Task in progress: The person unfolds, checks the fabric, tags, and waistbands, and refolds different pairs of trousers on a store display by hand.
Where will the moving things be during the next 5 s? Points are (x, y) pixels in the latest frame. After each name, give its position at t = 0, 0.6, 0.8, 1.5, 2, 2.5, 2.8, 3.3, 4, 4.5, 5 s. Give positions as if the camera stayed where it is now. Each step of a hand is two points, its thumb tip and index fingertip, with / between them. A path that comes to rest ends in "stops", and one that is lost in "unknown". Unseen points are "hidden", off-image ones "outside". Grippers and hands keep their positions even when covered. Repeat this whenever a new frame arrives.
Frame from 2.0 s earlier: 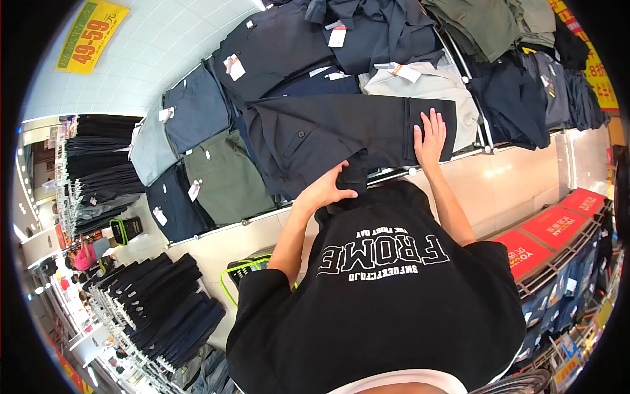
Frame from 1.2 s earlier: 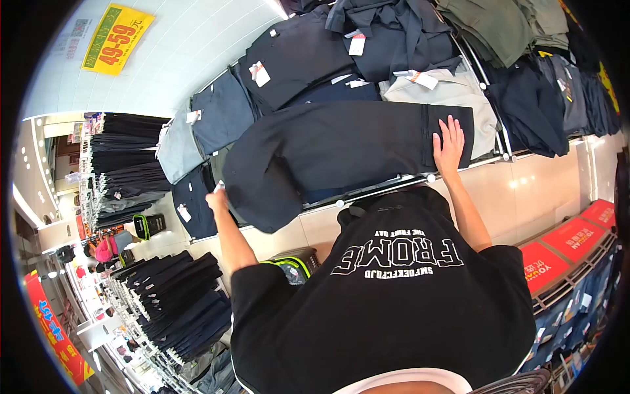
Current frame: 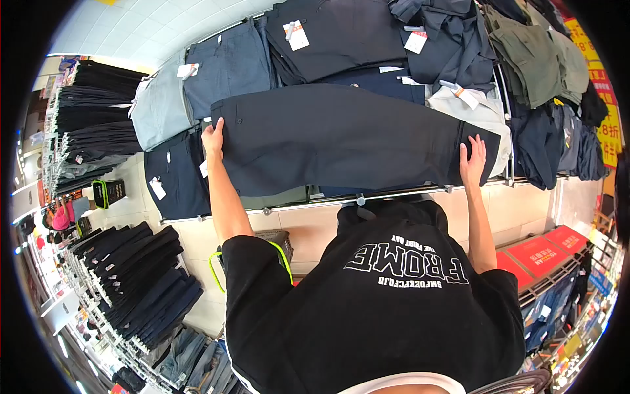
dark charcoal trousers with tags: (345, 138) (331, 136) (330, 136) (336, 137) (331, 139) (332, 147) (338, 140) (329, 138) (339, 139) (334, 139) (341, 137)
left hand: (222, 122)/(219, 126) (210, 148)/(201, 155) (233, 187)/(235, 191) (267, 130)/(259, 136) (237, 196)/(240, 199) (223, 168)/(209, 175) (216, 122)/(213, 129) (190, 101)/(194, 101) (244, 189)/(241, 197) (218, 181)/(222, 170) (225, 178)/(230, 176)

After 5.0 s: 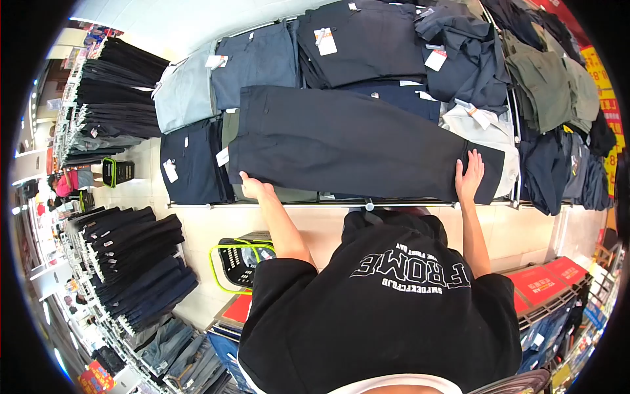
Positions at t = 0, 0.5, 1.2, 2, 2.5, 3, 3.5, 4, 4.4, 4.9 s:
dark charcoal trousers with tags: (356, 144) (363, 147) (404, 136) (397, 157) (391, 156) (391, 154) (387, 154) (382, 151) (396, 153) (400, 149)
left hand: (240, 169)/(245, 168) (233, 164)/(233, 163) (439, 187)/(448, 161) (349, 184)/(349, 188) (313, 184)/(322, 174) (321, 179)/(325, 177) (336, 156)/(332, 157) (326, 165)/(327, 167) (351, 169)/(349, 165) (424, 188)/(418, 174)

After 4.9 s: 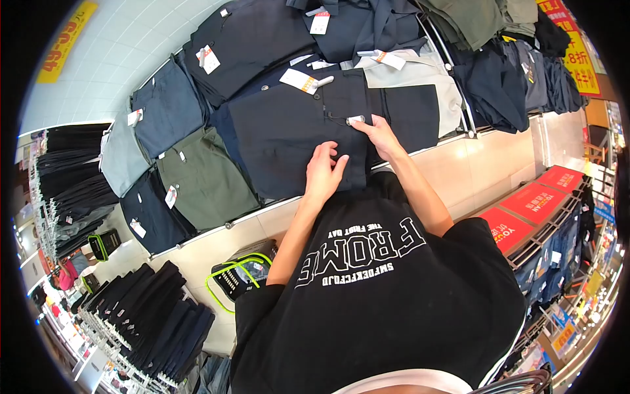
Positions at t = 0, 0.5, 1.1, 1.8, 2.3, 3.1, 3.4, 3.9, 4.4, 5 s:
dark charcoal trousers with tags: (305, 130) (289, 137) (217, 148) (230, 173) (216, 175) (268, 143) (291, 145) (295, 138) (317, 137) (296, 134)
left hand: (345, 158)/(335, 146) (359, 163)/(317, 142) (169, 189)/(167, 182) (184, 216)/(186, 214) (191, 208)/(188, 202) (275, 193)/(281, 156) (324, 189)/(315, 159) (264, 171)/(248, 167) (305, 112)/(292, 92) (236, 159)/(233, 160)
right hand: (351, 122)/(352, 122) (311, 114)/(307, 108) (145, 193)/(153, 180) (196, 146)/(192, 127) (193, 152)/(182, 133) (278, 107)/(264, 104) (309, 119)/(297, 115) (307, 166)/(291, 156) (328, 140)/(336, 146) (337, 146)/(353, 149)

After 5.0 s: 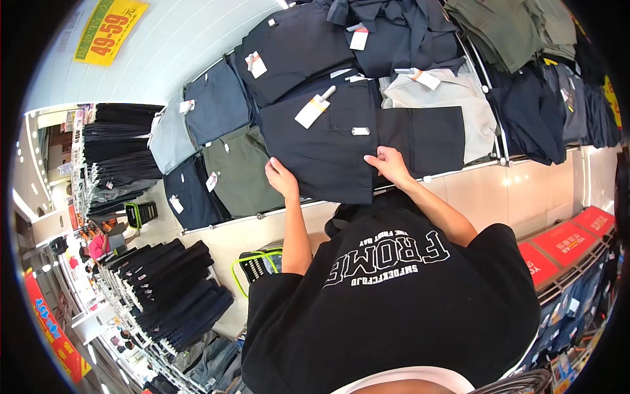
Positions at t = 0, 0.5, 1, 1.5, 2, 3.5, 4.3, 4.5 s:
dark charcoal trousers with tags: (330, 143) (323, 150) (317, 153) (317, 154) (344, 136) (364, 134) (344, 144) (337, 141)
left hand: (273, 157)/(271, 158) (269, 173)/(282, 179) (283, 191)/(294, 187) (281, 193)/(292, 194) (343, 158)/(337, 147) (381, 150)/(364, 144) (349, 175)/(341, 180) (352, 175)/(344, 185)
right hand: (366, 158)/(381, 163) (270, 122)/(272, 107) (258, 115)/(259, 114) (263, 105)/(264, 99) (423, 134)/(434, 129) (433, 146)/(438, 139) (421, 155)/(422, 149) (365, 172)/(372, 167)

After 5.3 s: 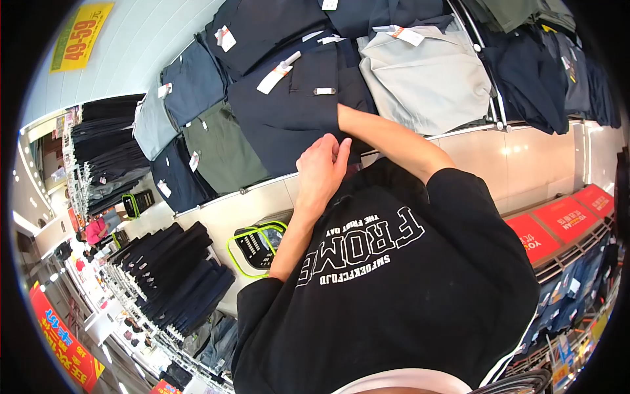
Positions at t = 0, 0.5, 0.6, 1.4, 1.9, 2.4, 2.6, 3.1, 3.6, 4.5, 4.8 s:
dark charcoal trousers with tags: (290, 108) (291, 118) (289, 119) (296, 112) (302, 106) stops
left hand: (344, 142)/(332, 154) (276, 174)/(275, 177) (271, 173)/(271, 178) (271, 161)/(269, 159) (320, 126)/(286, 108) (343, 145)/(329, 120) (343, 145)/(339, 124) (349, 116)/(351, 105) (363, 92)/(362, 89) (363, 87)/(360, 86) (357, 88)/(360, 84)
right hand: (282, 117)/(274, 115) (269, 116)/(257, 117) (266, 118)/(256, 119) (346, 143)/(361, 145) (369, 145)/(375, 146) (362, 136)/(373, 137) (361, 139)/(374, 141) (368, 143)/(376, 146) (375, 140)/(379, 133) (371, 149)/(373, 145) (373, 138)/(379, 138)

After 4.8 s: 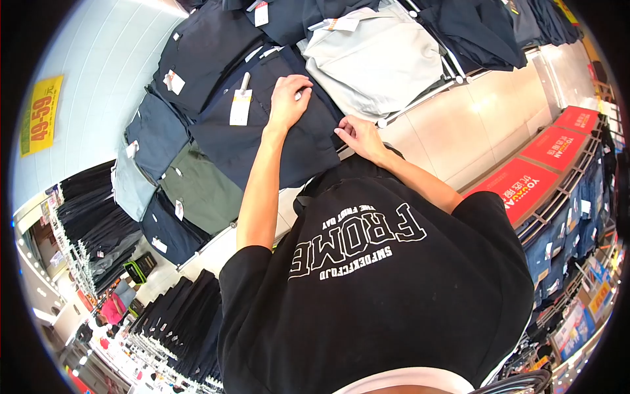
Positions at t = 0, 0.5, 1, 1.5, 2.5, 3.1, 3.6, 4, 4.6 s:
dark charcoal trousers with tags: (260, 123) (260, 122) (261, 122) (260, 125) (236, 140) (237, 120) (251, 114) (256, 116) (264, 120)
left hand: (308, 89)/(310, 84) (323, 115)/(324, 112) (328, 109)/(329, 103) (214, 143)/(205, 154) (240, 185)/(243, 175) (243, 172)/(235, 173) (240, 159)/(232, 165) (236, 160)/(234, 168) (232, 165)/(241, 164)
right hand: (340, 132)/(345, 130) (340, 136)/(346, 135) (345, 134)/(346, 134) (307, 123)/(320, 105) (240, 87)/(239, 78) (228, 84)/(220, 59) (302, 112)/(316, 88) (302, 108)/(302, 108) (325, 107)/(337, 117)

